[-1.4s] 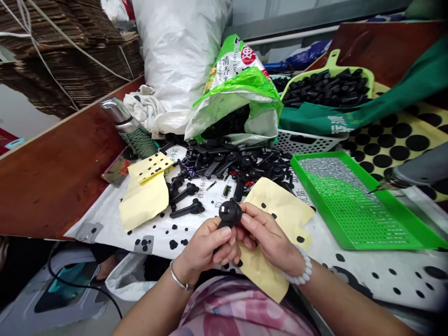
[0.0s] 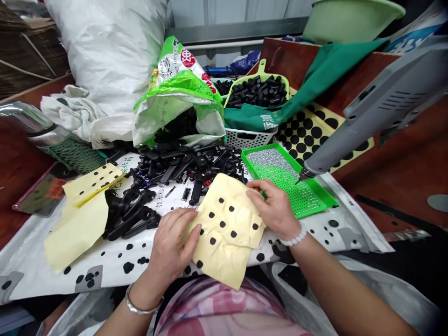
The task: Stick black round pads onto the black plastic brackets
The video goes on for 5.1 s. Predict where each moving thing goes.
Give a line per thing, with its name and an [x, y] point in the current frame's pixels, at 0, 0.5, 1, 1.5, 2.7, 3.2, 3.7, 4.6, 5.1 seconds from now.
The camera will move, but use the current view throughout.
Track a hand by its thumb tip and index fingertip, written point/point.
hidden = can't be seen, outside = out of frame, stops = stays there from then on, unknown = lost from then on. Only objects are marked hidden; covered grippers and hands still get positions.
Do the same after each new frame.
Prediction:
yellow backing sheet with black pads: [226, 229] [216, 211] [190, 243] [197, 242] [211, 244] [214, 256] [217, 254] [221, 255] [221, 255]
black round pad: hidden hidden [177, 209] [183, 215] [204, 214] [205, 226] [229, 194] [208, 202] [207, 204]
left hand: [194, 226]/[197, 214] [162, 222]/[190, 214] [185, 219]/[190, 211] [185, 226]/[195, 215] [199, 213]/[205, 221] [201, 218]/[196, 236] [205, 201]/[206, 195] [209, 214]/[210, 192] [207, 219]/[212, 193]
right hand: [251, 190]/[248, 188] [271, 215]/[274, 217] [207, 295]/[198, 264] [224, 187]/[221, 187] [210, 206]/[208, 205] [214, 232]/[208, 232] [236, 201]/[234, 201] [219, 196]/[218, 202] [215, 198]/[210, 199]

